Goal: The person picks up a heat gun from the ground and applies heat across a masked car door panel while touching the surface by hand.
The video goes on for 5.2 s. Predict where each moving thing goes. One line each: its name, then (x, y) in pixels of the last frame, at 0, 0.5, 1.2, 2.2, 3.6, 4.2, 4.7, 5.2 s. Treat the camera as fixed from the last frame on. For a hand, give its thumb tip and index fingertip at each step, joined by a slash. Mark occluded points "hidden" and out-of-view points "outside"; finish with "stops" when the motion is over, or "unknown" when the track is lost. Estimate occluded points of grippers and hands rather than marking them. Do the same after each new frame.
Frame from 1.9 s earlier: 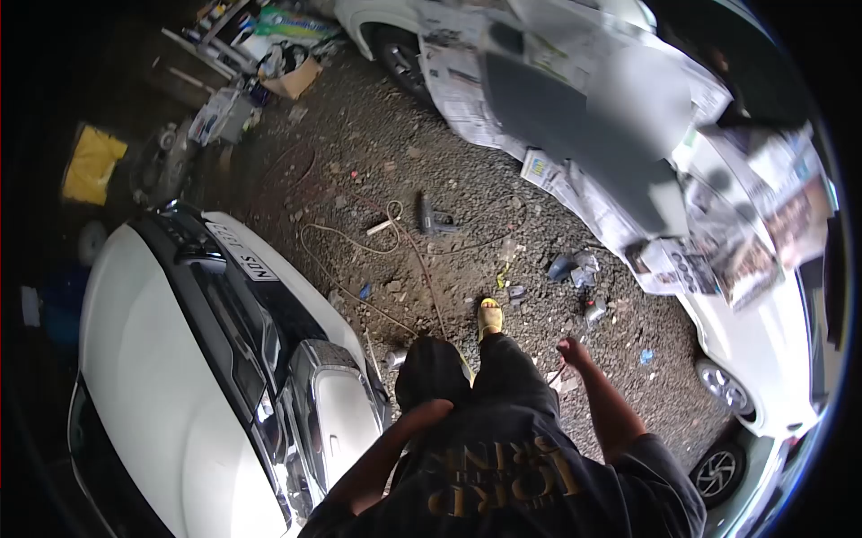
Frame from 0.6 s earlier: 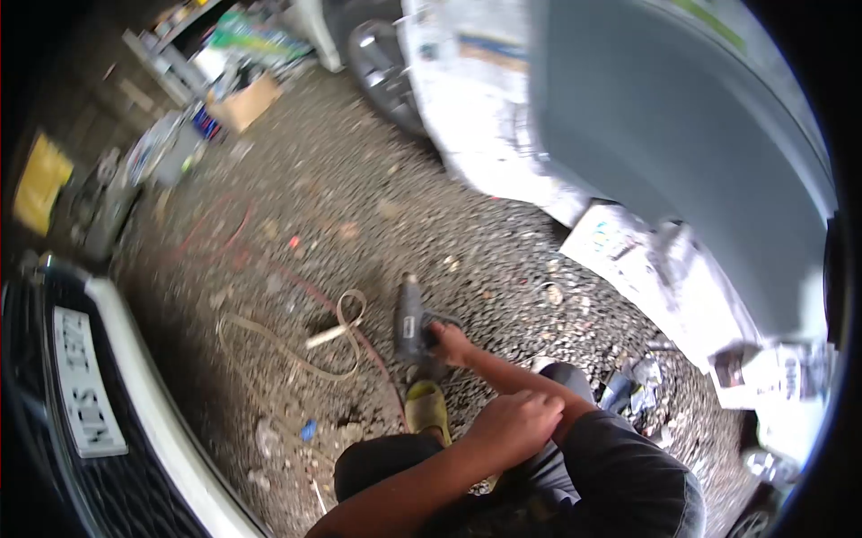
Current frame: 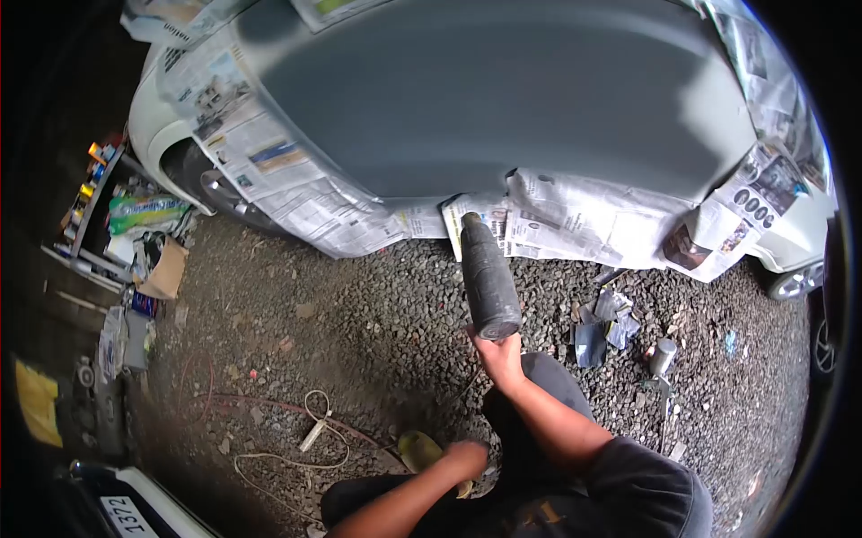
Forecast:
dark gray heat gun: (489, 280) (513, 275) (445, 269) (407, 277) (638, 271) (726, 476) (549, 276) (754, 241)
left hand: (477, 462)/(476, 462) (495, 448)/(495, 439) (490, 455)/(489, 443) (496, 461)/(493, 445) (495, 450)/(493, 439) (480, 421)/(473, 408) (464, 381)/(454, 361) (448, 381)/(432, 359)
right hand: (474, 333)/(476, 320) (491, 321)/(497, 319) (441, 310)/(453, 291) (426, 323)/(433, 290) (540, 277)/(536, 257) (667, 278)/(676, 265) (520, 352)/(522, 334) (656, 294)/(660, 290)

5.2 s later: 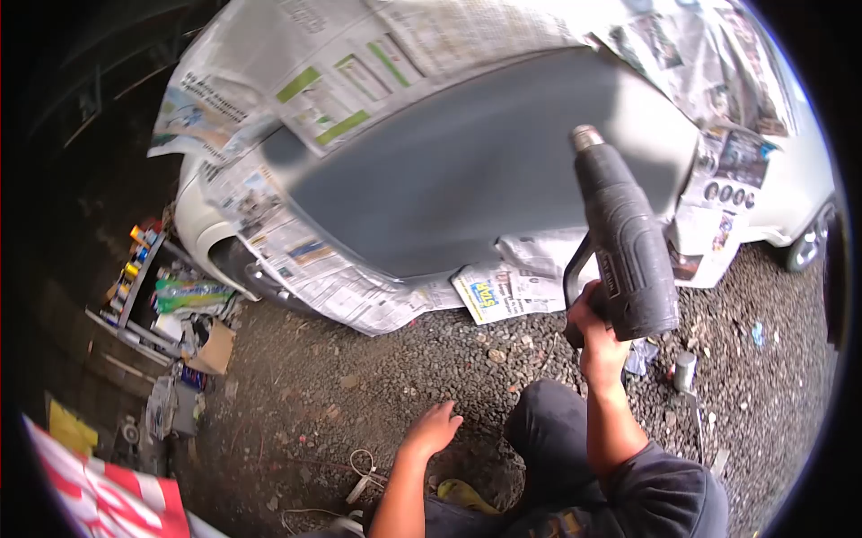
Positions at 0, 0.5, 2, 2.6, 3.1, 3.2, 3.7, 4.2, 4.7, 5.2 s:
dark gray heat gun: (626, 242) (615, 294) (606, 268) (650, 218) (508, 249) (479, 264) (469, 258) (296, 248) (271, 244) (283, 237)
left hand: (459, 418)/(447, 402) (427, 420)/(413, 403) (467, 447)/(452, 427) (473, 447)/(459, 429) (482, 457)/(471, 440) (481, 456)/(470, 440) (485, 464)/(476, 447) (486, 448)/(476, 434) (472, 443)/(462, 435) (471, 443)/(461, 435)
right hand: (578, 311)/(581, 307) (602, 346)/(612, 322) (545, 321)/(552, 313) (586, 265)/(605, 228) (488, 325)/(491, 296) (468, 333)/(470, 301) (446, 332)/(451, 304) (327, 301)/(325, 255) (300, 294)/(305, 247) (312, 293)/(313, 248)

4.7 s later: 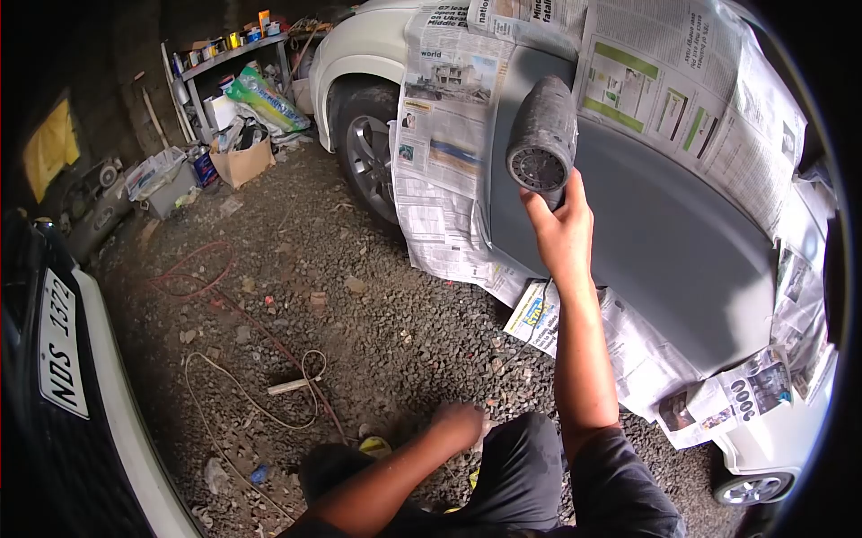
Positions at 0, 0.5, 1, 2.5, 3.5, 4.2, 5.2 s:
dark gray heat gun: (543, 134) (556, 142) (480, 271) (497, 312) (541, 327) (690, 392) (681, 373)
left hand: (482, 431)/(474, 418) (480, 430)/(471, 416) (484, 445)/(478, 430) (479, 453)/(475, 436) stops
right hand: (529, 196)/(560, 167) (535, 205)/(563, 174) (487, 321)/(501, 288) (499, 353)/(514, 327) (509, 362)/(525, 342) (661, 374)/(664, 375) (644, 375)/(643, 369)

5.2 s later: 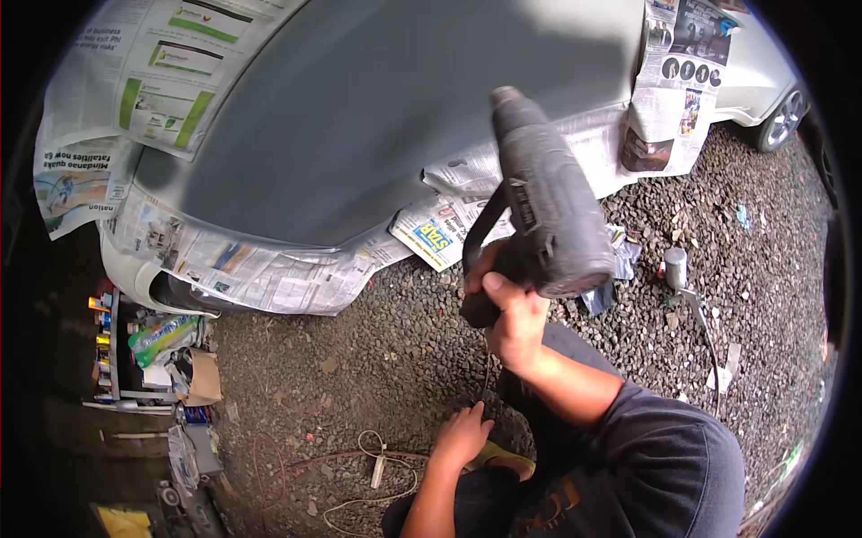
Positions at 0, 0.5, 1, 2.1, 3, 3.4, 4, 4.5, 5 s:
dark gray heat gun: (550, 199) (433, 240) (636, 105) (620, 129) (338, 278) (473, 256) (654, 189) (530, 228) (382, 287)
left hand: (490, 421)/(477, 403) (489, 421)/(475, 402) (490, 421)/(476, 402) (496, 423)/(483, 403) (440, 391)/(433, 387) (436, 364)/(434, 355) (537, 351)/(532, 335) (510, 346)/(499, 319) (415, 371)/(428, 319)
right hand: (485, 283)/(486, 264) (436, 329)/(432, 308) (554, 182)/(569, 122) (531, 216)/(540, 152) (373, 342)/(359, 284) (479, 334)/(481, 288) (621, 248)/(627, 239) (526, 307)/(536, 271) (417, 352)/(394, 296)

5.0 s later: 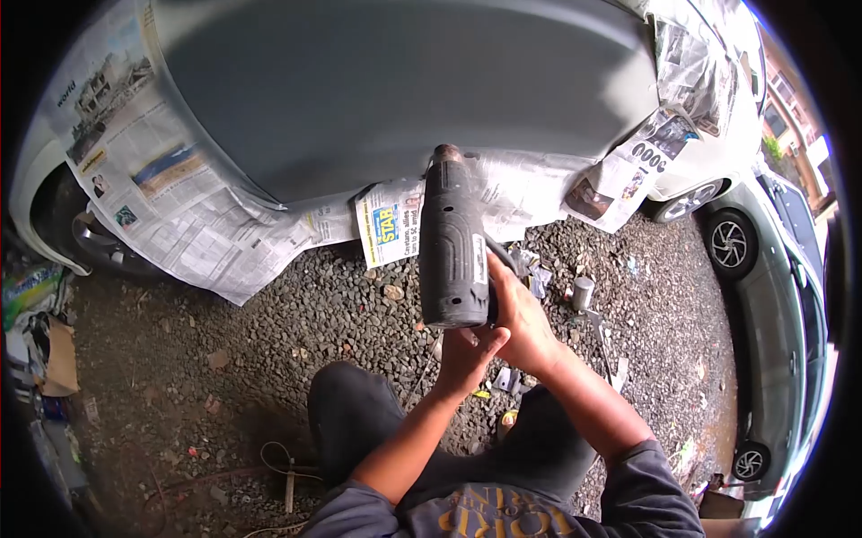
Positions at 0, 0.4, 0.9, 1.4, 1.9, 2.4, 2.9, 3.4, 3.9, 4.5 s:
dark gray heat gun: (453, 242) (394, 260) (398, 288) (345, 279) (306, 287) (327, 289) (343, 312) (412, 269) (431, 281) (429, 286)
left hand: (507, 332)/(484, 286) (436, 312)/(425, 283) (415, 333)/(407, 306) (378, 305)/(368, 288) (343, 309)/(330, 293) (364, 310)/(356, 294) (402, 332)/(374, 305) (315, 253)/(320, 259) (282, 206)/(281, 211) (280, 206)/(280, 211)
right hand: (477, 320)/(491, 250) (443, 347)/(434, 287) (446, 420)/(434, 409) (441, 386)/(428, 375) (430, 383)/(411, 371) (423, 375)/(408, 362) (413, 348)/(387, 304) (454, 317)/(446, 263) (474, 317)/(462, 273) (474, 322)/(459, 277)

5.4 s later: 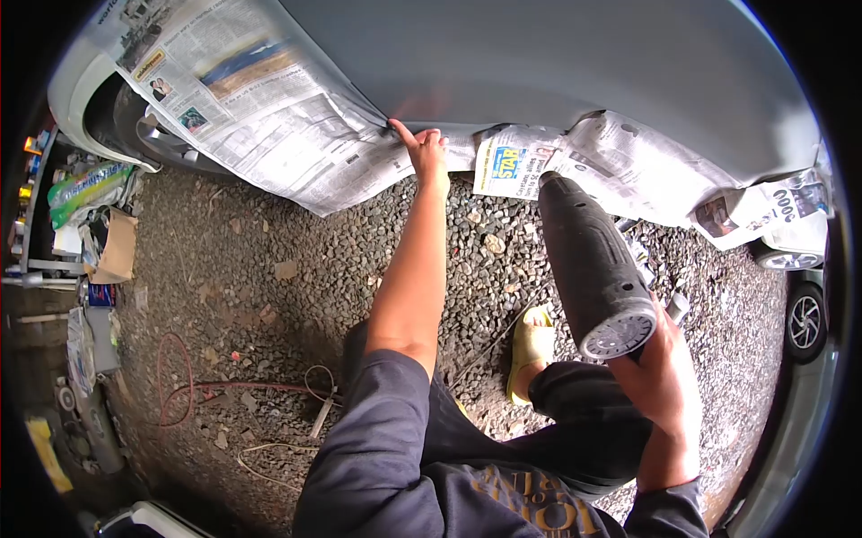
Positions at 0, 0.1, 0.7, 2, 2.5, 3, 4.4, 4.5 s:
dark gray heat gun: (594, 266) (600, 268) (618, 278) (600, 284) (602, 292) (598, 291) stops
left hand: (439, 131)/(390, 123) (444, 128)/(394, 122) (437, 127)/(392, 126) (436, 137)/(393, 124) (389, 157)/(391, 126) (385, 150)/(394, 127) (420, 134)/(393, 121) (422, 131)/(390, 120)
right hand: (615, 356)/(633, 281) (616, 359)/(638, 288) (620, 369)/(639, 309) (616, 374)/(630, 312) (621, 389)/(638, 321) (619, 385)/(634, 312) (604, 380)/(621, 318) (604, 379)/(620, 318)

